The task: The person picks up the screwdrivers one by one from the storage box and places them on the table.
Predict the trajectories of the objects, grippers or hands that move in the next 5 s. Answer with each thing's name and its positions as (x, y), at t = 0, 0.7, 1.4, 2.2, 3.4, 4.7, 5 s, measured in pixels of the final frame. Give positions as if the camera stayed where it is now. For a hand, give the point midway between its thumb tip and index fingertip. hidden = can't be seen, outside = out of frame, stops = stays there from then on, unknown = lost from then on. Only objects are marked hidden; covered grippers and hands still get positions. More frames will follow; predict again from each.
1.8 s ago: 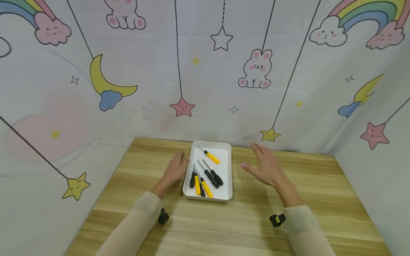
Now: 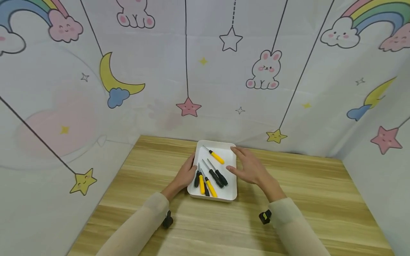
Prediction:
right hand: (225, 156) (219, 159) (215, 161) (212, 161) (210, 155) stops

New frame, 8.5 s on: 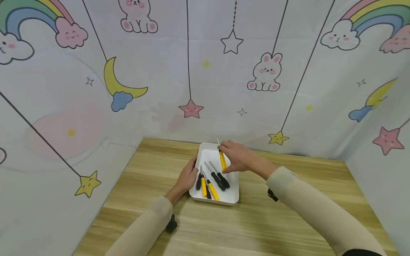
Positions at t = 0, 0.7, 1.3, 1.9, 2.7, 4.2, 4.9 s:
yellow-handled screwdriver: (222, 157) (231, 156) (237, 155) (242, 156) (247, 158) (249, 176) (248, 180)
right hand: (216, 159) (226, 159) (230, 157) (235, 157) (241, 160) (243, 177) (241, 180)

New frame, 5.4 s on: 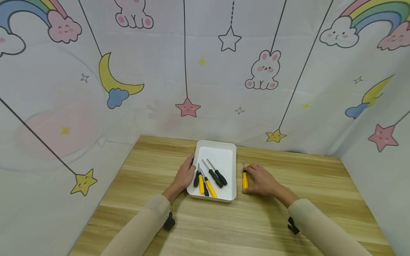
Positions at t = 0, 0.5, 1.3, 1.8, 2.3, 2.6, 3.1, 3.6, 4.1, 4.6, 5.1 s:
yellow-handled screwdriver: (245, 178) (246, 177) (241, 176) (241, 175) (239, 176) (239, 176) (239, 184) stops

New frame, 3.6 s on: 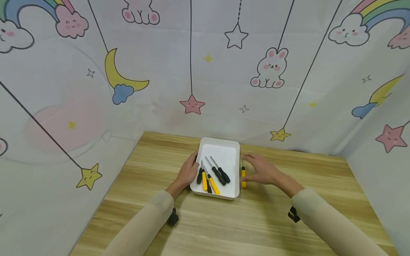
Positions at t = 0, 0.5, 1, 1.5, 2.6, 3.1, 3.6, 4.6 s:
right hand: (237, 167) (231, 166) (228, 166) (226, 166) (221, 171) (220, 174) stops

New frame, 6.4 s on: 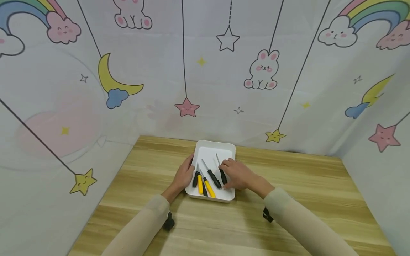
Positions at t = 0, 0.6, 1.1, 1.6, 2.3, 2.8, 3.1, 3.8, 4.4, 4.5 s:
black-handled screwdriver: (222, 174) (222, 171) (223, 169) (223, 167) (226, 167) (227, 166) (229, 166) (232, 164) (235, 164) (236, 164)
right hand: (217, 177) (216, 174) (217, 173) (218, 171) (220, 171) (222, 170) (224, 169) (226, 168) (229, 168) (230, 167)

